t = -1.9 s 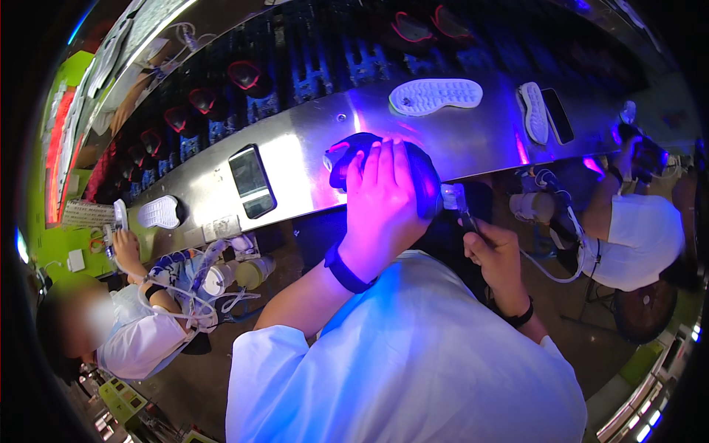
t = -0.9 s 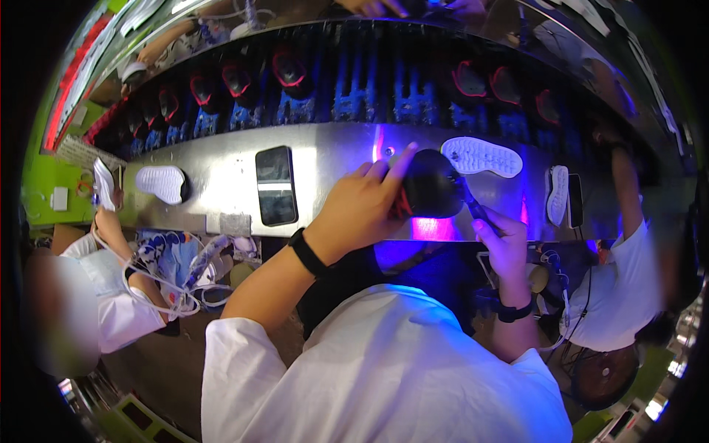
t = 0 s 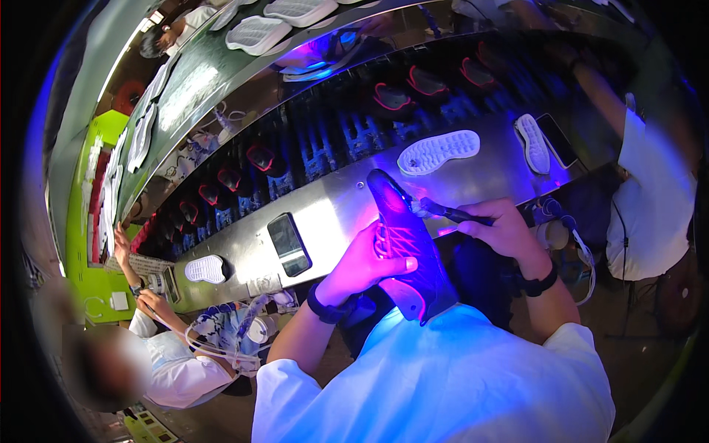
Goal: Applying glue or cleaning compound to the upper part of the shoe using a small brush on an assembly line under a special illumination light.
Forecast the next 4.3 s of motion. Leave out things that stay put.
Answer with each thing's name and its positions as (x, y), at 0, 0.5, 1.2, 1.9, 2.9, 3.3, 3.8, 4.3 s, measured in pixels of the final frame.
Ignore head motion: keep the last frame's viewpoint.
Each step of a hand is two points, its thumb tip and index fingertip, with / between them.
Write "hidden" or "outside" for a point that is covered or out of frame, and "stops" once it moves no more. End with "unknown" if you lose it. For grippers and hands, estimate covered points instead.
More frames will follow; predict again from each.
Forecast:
glue brush with feed tube: (448, 213) (463, 243) (469, 233) (466, 201) (425, 177) (473, 198) (502, 216) (485, 229)
black shoe upper with red trim: (408, 249) (408, 246) (401, 242) (413, 228) (410, 231) (380, 196) (399, 214) (401, 219)
left hand: (415, 263)/(413, 224) (408, 239)/(406, 217) (365, 227)/(381, 224) (373, 225)/(414, 233) (363, 228)/(379, 206) (389, 223)/(363, 166) (401, 209)/(426, 202) (397, 222)/(422, 216)
right hand: (461, 230)/(454, 210) (474, 255)/(468, 240) (479, 250)/(473, 229) (482, 215)/(472, 192) (435, 199)/(434, 183) (478, 218)/(475, 204) (513, 237)/(509, 205) (502, 248)/(491, 221)

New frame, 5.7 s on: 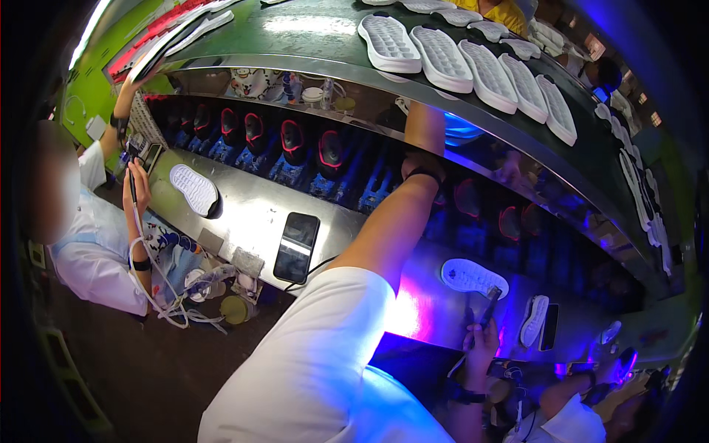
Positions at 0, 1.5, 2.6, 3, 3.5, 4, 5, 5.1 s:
glue brush with feed tube: (487, 311) (483, 308) (426, 332) (429, 329) (436, 361) (445, 375) (489, 328) (487, 327)
black shoe upper with red trim: (435, 190) (411, 247) (386, 329) (386, 330) (396, 327) (414, 329) (448, 292) (456, 292)
left hand: (435, 167)/(425, 153) (412, 241)/(412, 219) (375, 357)/(391, 341) (377, 357)/(393, 341) (398, 363)/(416, 339) (430, 353)/(441, 324) (452, 311)/(465, 261) (430, 303)/(462, 259)
right hand: (478, 326)/(487, 314) (473, 327)/(474, 317) (423, 347)/(426, 335) (430, 342)/(431, 332) (435, 373)/(435, 361) (444, 388)/(437, 379) (480, 334)/(490, 322) (475, 335)/(481, 324)

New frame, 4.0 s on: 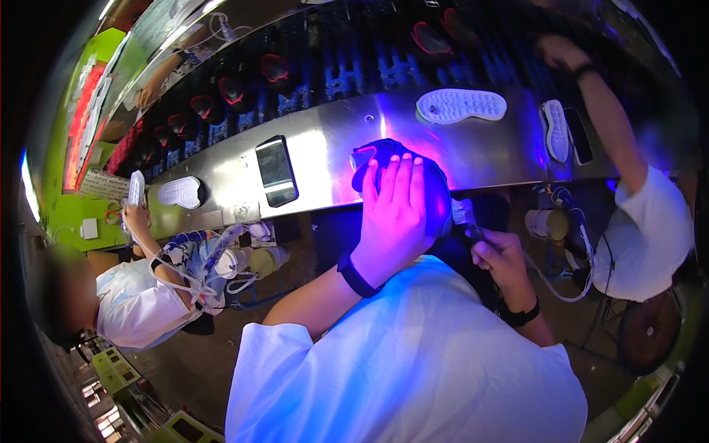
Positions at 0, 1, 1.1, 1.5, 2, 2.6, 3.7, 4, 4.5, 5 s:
glue brush with feed tube: (471, 227) (488, 145) (488, 149) (472, 137) (481, 152) (477, 182) (510, 179) (503, 149) (471, 159) (461, 144)
black shoe upper with red trim: (404, 188) (411, 124) (421, 122) (414, 160) (432, 180) (434, 185) (427, 179) (424, 170) (407, 176) (417, 154)
left hand: (432, 205)/(416, 161) (427, 144)/(401, 82) (402, 150)/(395, 82) (411, 208)/(399, 124) (445, 215)/(436, 148) (444, 183)/(440, 154) (407, 144)/(427, 157) (389, 143)/(432, 169) (378, 169)/(424, 182) (410, 148)/(417, 119)
right hand: (476, 242)/(465, 236) (481, 158)/(485, 139) (479, 164)/(481, 149) (479, 153)/(475, 135) (493, 169)/(484, 152) (486, 197)/(480, 182) (523, 198)/(519, 175) (520, 168)/(513, 142) (474, 175)/(469, 150) (464, 165)/(463, 147)

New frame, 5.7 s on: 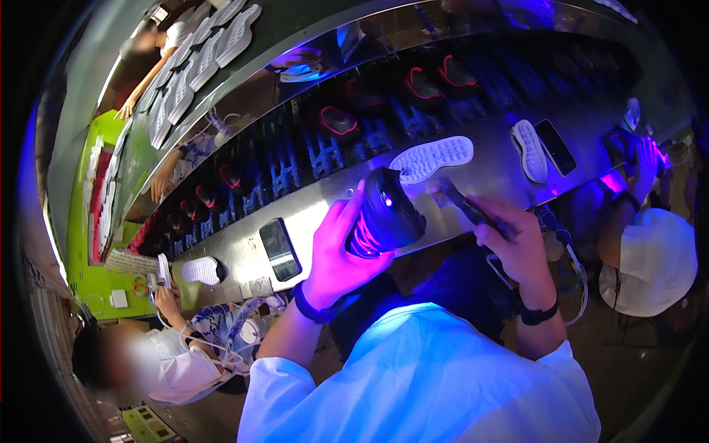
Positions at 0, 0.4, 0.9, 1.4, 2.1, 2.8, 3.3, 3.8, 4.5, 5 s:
glue brush with feed tube: (468, 207) (452, 239) (414, 244) (452, 258) (504, 198) (477, 174) (495, 186) (480, 196) (414, 219) (419, 234)
black shoe upper with red trim: (384, 215) (349, 244) (321, 255) (346, 242) (243, 176) (262, 161) stops
black shoe upper with red trim: (338, 120) (338, 120) (338, 120) (338, 120) (338, 120) (297, 137) (324, 139) (366, 145) (355, 270) (365, 266)
left hand: (397, 254)/(364, 186) (352, 253)/(341, 214) (331, 262)/(342, 269) (355, 250)/(373, 253) (260, 144)/(254, 142) (317, 108)/(310, 107) (324, 77)/(318, 76) (312, 131)/(317, 124) (392, 291)/(367, 267) (380, 293)/(378, 275)
right hand: (474, 230)/(469, 204) (461, 260)/(456, 227) (431, 264)/(425, 232) (469, 275)/(461, 249) (508, 221)/(507, 201) (479, 195)/(479, 180) (495, 210)/(496, 193) (483, 216)/(487, 202) (421, 231)/(421, 218) (424, 247)/(423, 234)

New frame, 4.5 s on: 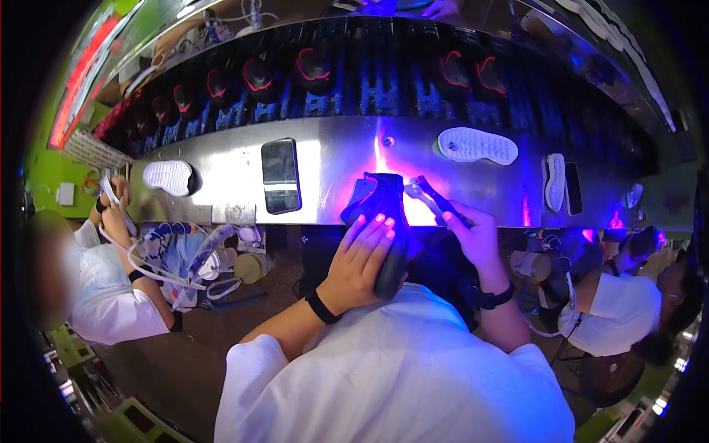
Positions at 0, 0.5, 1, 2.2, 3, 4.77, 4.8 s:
glue brush with feed tube: (440, 202) (437, 220) (447, 256) (501, 261) (491, 194) (491, 246) (492, 248)
black shoe upper with red trim: (380, 227) (382, 231) (385, 231) (447, 206) (440, 158) (435, 207) (436, 207)
left hand: (401, 271)/(392, 230) (383, 271)/(393, 245) (388, 271)/(404, 243) (470, 233)/(460, 175) (410, 198)/(419, 129) (443, 210)/(433, 183) (442, 210)/(431, 183)
right hand: (445, 216)/(445, 204) (439, 235)/(438, 222) (451, 268)/(449, 253) (496, 277)/(503, 260) (489, 211)/(488, 197) (498, 260)/(492, 245) (500, 261)/(494, 247)

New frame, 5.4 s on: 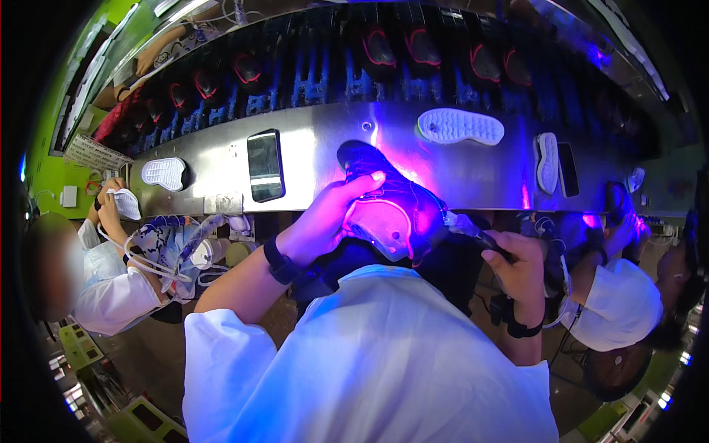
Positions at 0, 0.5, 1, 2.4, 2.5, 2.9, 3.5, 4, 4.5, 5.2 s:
glue brush with feed tube: (479, 235) (467, 200) (450, 204) (468, 200) (478, 185) (513, 191) (498, 176) (508, 188) (494, 193) (434, 184)
black shoe upper with red trim: (390, 207) (377, 202) (376, 205) (378, 138) (343, 92) (291, 70) (274, 66) stops
black shoe upper with red trim: (379, 48) (379, 48) (379, 48) (379, 48) (379, 48) (379, 48) (340, 46) (388, 62) (457, 95) (380, 213)
left hand: (378, 174)/(393, 181) (345, 183)/(384, 201) (341, 192)/(386, 213) (373, 120)/(365, 104) (342, 80)/(330, 72) (300, 37)/(294, 34) (349, 33)/(345, 24) (384, 25)/(381, 12) (349, 61)/(358, 63) (391, 252)/(392, 221)
right hand: (482, 256)/(484, 233) (475, 223)/(472, 191) (441, 222)/(446, 195) (471, 222)/(472, 203) (482, 215)/(484, 192) (511, 218)/(520, 196) (496, 201)/(500, 181) (504, 210)/(507, 194) (491, 210)/(493, 198) (440, 198)/(442, 189)

